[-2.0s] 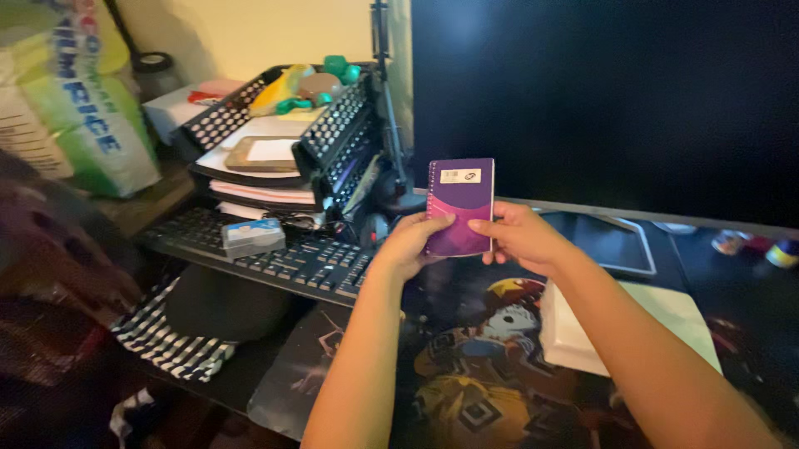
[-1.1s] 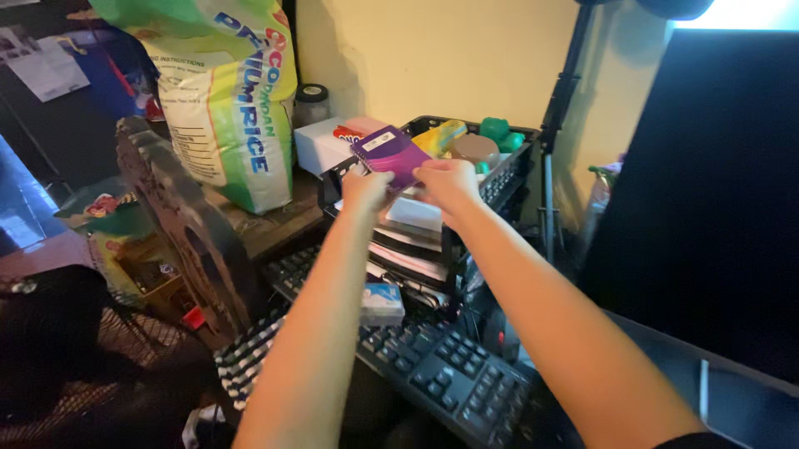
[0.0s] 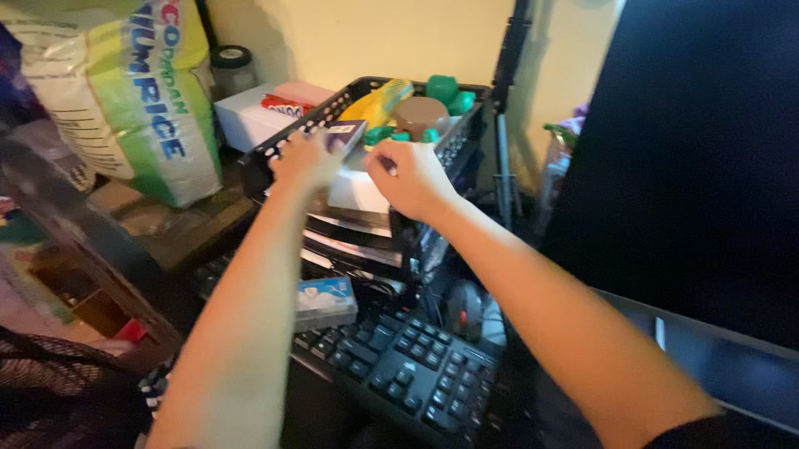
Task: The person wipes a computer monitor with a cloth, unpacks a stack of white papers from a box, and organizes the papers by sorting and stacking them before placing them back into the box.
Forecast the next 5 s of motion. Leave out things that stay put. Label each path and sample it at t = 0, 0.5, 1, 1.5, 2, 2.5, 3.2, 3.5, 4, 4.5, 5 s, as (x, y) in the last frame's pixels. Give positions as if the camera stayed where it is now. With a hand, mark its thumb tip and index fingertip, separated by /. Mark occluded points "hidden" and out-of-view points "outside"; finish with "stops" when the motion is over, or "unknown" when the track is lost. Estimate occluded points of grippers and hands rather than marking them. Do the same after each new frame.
small white paper slip: (358, 192) (345, 248) (277, 210) (343, 142) (344, 153) hidden hidden hidden hidden (313, 154) (313, 154)
left hand: (342, 145)/(323, 132) (366, 123)/(347, 111) (326, 234)/(315, 228) (332, 137)/(330, 133) (361, 167)/(340, 154) (368, 103)/(337, 83) outside outside (754, 216)/(742, 173) (539, 139)/(544, 150) (570, 144)/(547, 127)
right hand: (370, 163)/(372, 163) (544, 247)/(548, 242) (645, 372)/(638, 361) (600, 375)/(591, 370) (497, 337)/(502, 336) (508, 351)/(509, 348) outside outside outside outside outside

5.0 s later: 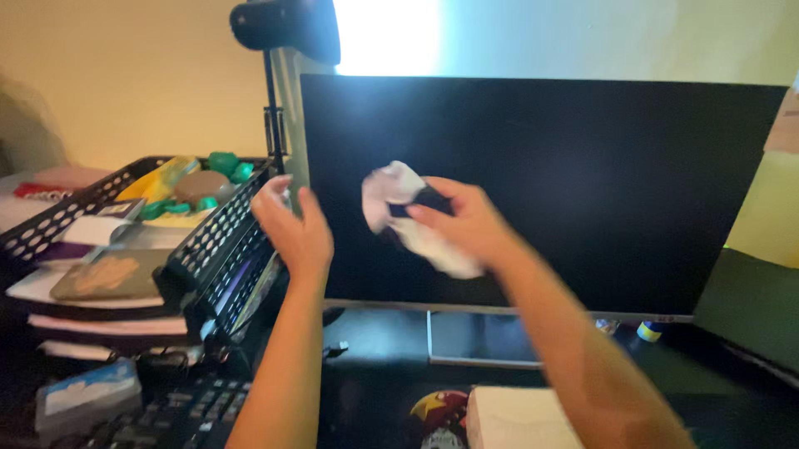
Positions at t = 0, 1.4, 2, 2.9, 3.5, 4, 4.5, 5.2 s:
white and black cloth: (418, 218) (352, 198) (378, 169) (631, 146) (727, 111) (618, 115) (717, 177) (713, 261)
left hand: (304, 192)/(286, 183) (274, 195)/(320, 191) (269, 203)/(319, 197) (311, 208)/(318, 207) (300, 208)/(299, 205) (302, 212)/(301, 209) stops
right hand: (414, 219)/(406, 195) (331, 217)/(305, 191) (363, 190)/(335, 160) (606, 170)/(635, 135) (676, 141)/(705, 105) (588, 146)/(594, 107) (663, 203)/(685, 170) (667, 283)/(690, 257)

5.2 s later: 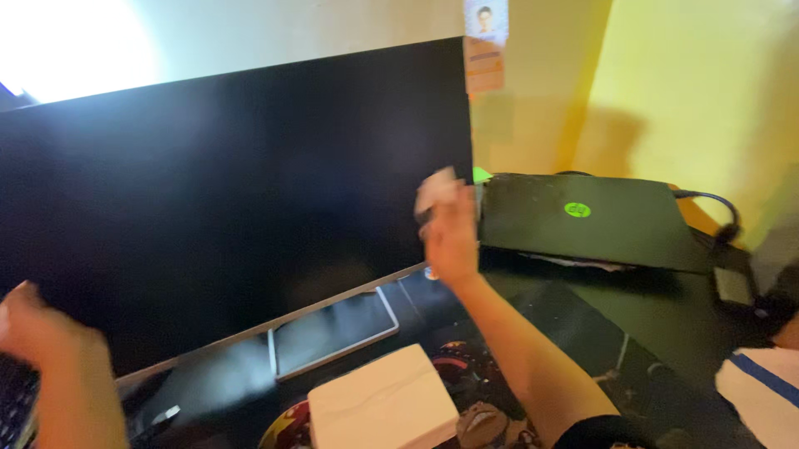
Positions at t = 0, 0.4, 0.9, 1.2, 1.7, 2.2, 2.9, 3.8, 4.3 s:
white and black cloth: (438, 197) (344, 282) (226, 319) (167, 341) (421, 253) (503, 322) (538, 345) stops
block-shaped stack of white paper napkins: (381, 402) (381, 402) (381, 402) (381, 402) (381, 402) (387, 413) (381, 399) (362, 391) (363, 395)
clear plastic wrapper: hidden hidden hidden hidden hidden (387, 418) (377, 407) (351, 398) (352, 402)
left hand: (39, 293)/(37, 290) (2, 289)/(10, 292) outside/(10, 279) outside/(16, 298) outside (403, 443)/(386, 336) (327, 383)/(295, 400) (316, 425)/(305, 388) (322, 385)/(312, 381)
right hand: (430, 224)/(437, 197) (361, 297)/(334, 295) (252, 338)/(208, 354) (176, 379)/(150, 386) (426, 268)/(405, 260) (510, 325)/(495, 309) (391, 367)/(424, 369) (389, 388)/(382, 336) (371, 372)/(368, 360)

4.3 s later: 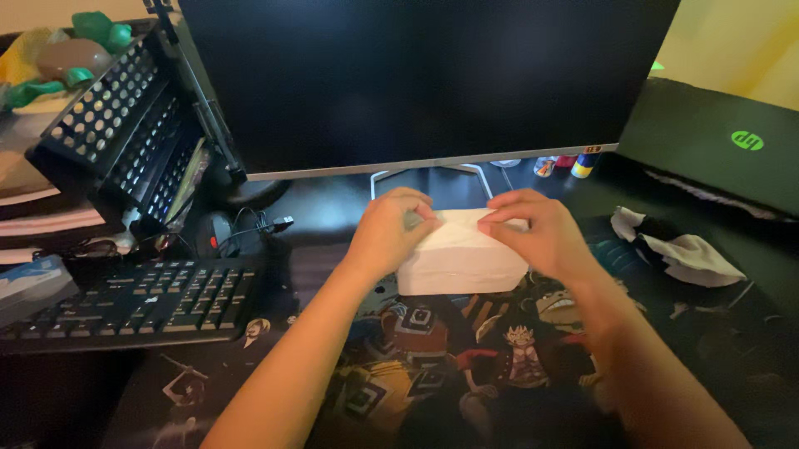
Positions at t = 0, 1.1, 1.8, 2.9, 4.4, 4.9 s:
block-shaped stack of white paper napkins: (461, 252) (455, 249) (457, 256) (577, 201) (461, 294) (461, 294)
clear plastic wrapper: (461, 247) (455, 249) (454, 257) (519, 292) (490, 209) (658, 271)
left hand: (439, 223)/(429, 218) (390, 225)/(388, 218) (400, 246)/(395, 217) (462, 292)/(448, 270) (484, 189)/(497, 191) (622, 234)/(604, 223)
right hand: (487, 228)/(485, 218) (453, 221)/(456, 205) (400, 263)/(409, 221) (663, 156)/(618, 147) (489, 210)/(476, 179) (626, 273)/(631, 282)

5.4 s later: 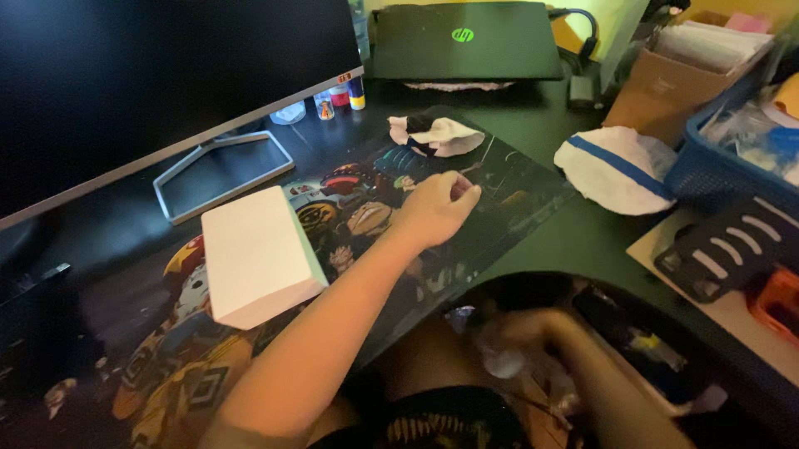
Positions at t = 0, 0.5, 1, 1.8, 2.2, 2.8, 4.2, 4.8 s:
block-shaped stack of white paper napkins: (261, 256) (261, 256) (261, 256) (261, 256) (261, 256) (261, 256) (261, 256) (235, 293)
brown cardboard box: (680, 90) (680, 90) (680, 90) (680, 90) (701, 77) (702, 85) (436, 169) (307, 197)
loose bundle of folded white papers: (709, 46) (709, 46) (709, 46) (709, 46) (727, 42) (738, 37) (445, 125) (322, 157)
left hand: (477, 189)/(465, 191) (446, 174)/(443, 179) (445, 169)/(442, 170) (553, 133)/(553, 132) (542, 139)/(542, 140) (558, 154)/(553, 152) (350, 184)/(315, 160) (234, 230)/(211, 221)
right hand: (491, 364)/(490, 364) (489, 324)/(481, 321) (493, 336)/(478, 329) (679, 79)/(686, 70) (669, 66)/(673, 62) (684, 71)/(682, 49) (462, 216)/(452, 203) (380, 210)/(370, 202)

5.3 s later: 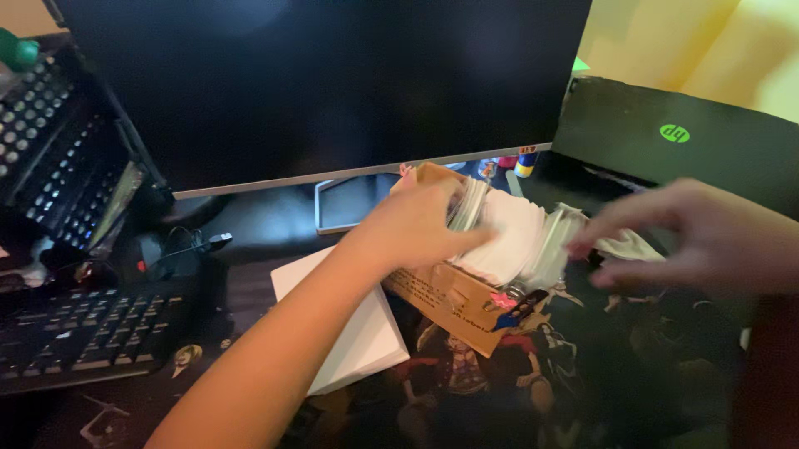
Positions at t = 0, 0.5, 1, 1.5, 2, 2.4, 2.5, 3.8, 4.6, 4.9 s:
loose bundle of folded white papers: (506, 233) (508, 238) (500, 239) (510, 240) (476, 229) (460, 219) (455, 221) (451, 198) (455, 211) (457, 211)
flat black phone-like device: hidden hidden hidden hidden hidden hidden hidden hidden (741, 374) (764, 395)
left hand: (492, 237)/(454, 208) (487, 232)/(457, 201) (465, 232)/(459, 228) (537, 263)/(491, 241) (450, 211)/(454, 174) (477, 210)/(470, 200) (475, 213)/(470, 198) (466, 209)/(457, 185) stops
right hand: (605, 288)/(573, 256) (530, 244)/(535, 224) (538, 265)/(549, 257) (569, 251)/(568, 245) (551, 242)/(534, 220) (505, 234)/(492, 203) (494, 229)/(491, 199) (512, 274)/(484, 261) (736, 345)/(724, 323) (666, 225)/(661, 218)

